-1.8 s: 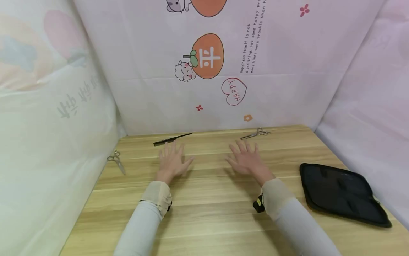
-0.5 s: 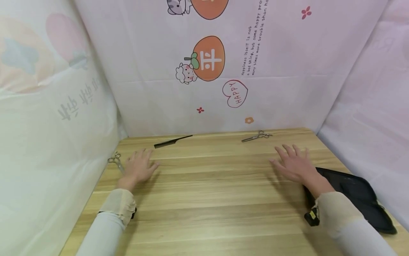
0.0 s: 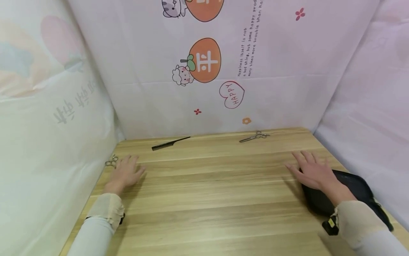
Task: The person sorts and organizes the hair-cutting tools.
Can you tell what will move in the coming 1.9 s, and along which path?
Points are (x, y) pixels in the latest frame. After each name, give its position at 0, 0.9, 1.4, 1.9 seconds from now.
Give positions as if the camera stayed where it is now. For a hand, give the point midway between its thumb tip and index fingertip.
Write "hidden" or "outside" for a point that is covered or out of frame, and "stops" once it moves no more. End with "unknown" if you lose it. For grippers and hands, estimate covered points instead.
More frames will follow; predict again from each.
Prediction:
left hand: (146, 161) (129, 165) (127, 167) (124, 169)
right hand: (294, 159) (337, 176) (350, 182) (357, 189)

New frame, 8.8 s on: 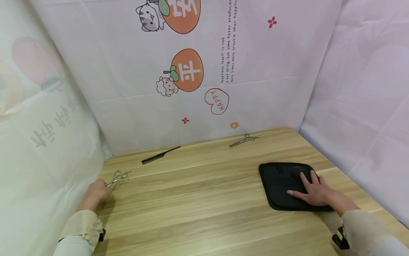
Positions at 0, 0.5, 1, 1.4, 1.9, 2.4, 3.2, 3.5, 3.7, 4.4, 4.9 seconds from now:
silver hair-cutting scissors: hidden hidden hidden (123, 177) (126, 176) (128, 174) (132, 172) (133, 172) (135, 171) (139, 173) (140, 173)
black zippered tool case: (293, 186) (289, 186) (285, 186) (282, 186) (276, 186) (272, 184) (263, 184) (261, 184) (259, 184) (253, 185) (249, 185)
right hand: (298, 191) (293, 194) (289, 190) (287, 187) (283, 182) (279, 181) (270, 179) (268, 180) (266, 180) (260, 181) (259, 180)

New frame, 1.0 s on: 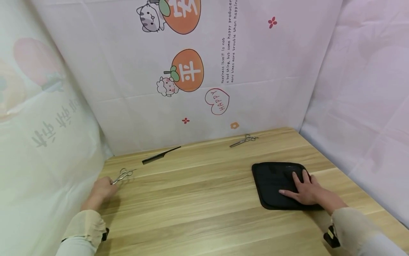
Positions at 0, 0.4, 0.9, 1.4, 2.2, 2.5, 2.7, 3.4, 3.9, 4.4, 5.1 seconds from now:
silver hair-cutting scissors: hidden (123, 177) (126, 176) (128, 174) (133, 172) (134, 172) (136, 171) (139, 173) (141, 173) (143, 174) (145, 174)
black zippered tool case: (285, 186) (282, 186) (276, 186) (272, 185) (264, 184) (261, 184) (259, 184) (253, 185) (249, 186) (249, 186) (243, 187)
right hand: (290, 190) (287, 187) (283, 182) (279, 181) (271, 179) (268, 180) (266, 180) (260, 181) (259, 181) (259, 181) (253, 181)

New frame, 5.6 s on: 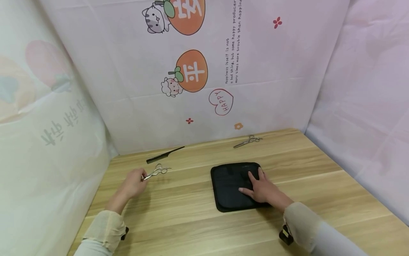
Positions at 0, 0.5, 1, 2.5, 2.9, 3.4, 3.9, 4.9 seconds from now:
silver hair-cutting scissors: (152, 174) (159, 173) (167, 173) (180, 173) (185, 174) (189, 174) (195, 174) (203, 175)
black zippered tool case: (239, 187) (234, 187) (233, 187) (219, 187) (214, 188) stops
left hand: (150, 180) (157, 179) (164, 180) (177, 179) (181, 179) (186, 179) (190, 180) (198, 179)
right hand: (249, 181) (244, 181) (244, 180) (229, 180) (224, 181) (223, 180) (227, 174) (223, 172)

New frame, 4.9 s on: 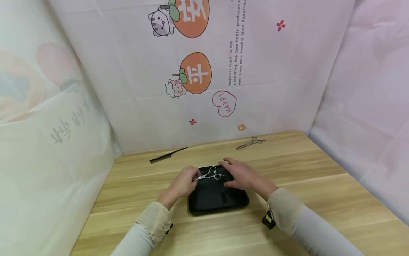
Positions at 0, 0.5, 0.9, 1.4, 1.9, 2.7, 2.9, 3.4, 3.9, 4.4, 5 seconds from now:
silver hair-cutting scissors: (206, 176) (209, 176) (210, 177) (211, 178) (216, 177) (223, 173) (225, 172) stops
left hand: (201, 179) (206, 179) (208, 179) (210, 180) (206, 180) (196, 185) (197, 187) (202, 194) (204, 197) stops
right hand: (226, 173) (222, 175) (218, 177) (220, 179) (227, 176) (234, 173) (236, 173) (239, 172) (241, 170) (239, 170) (236, 170)

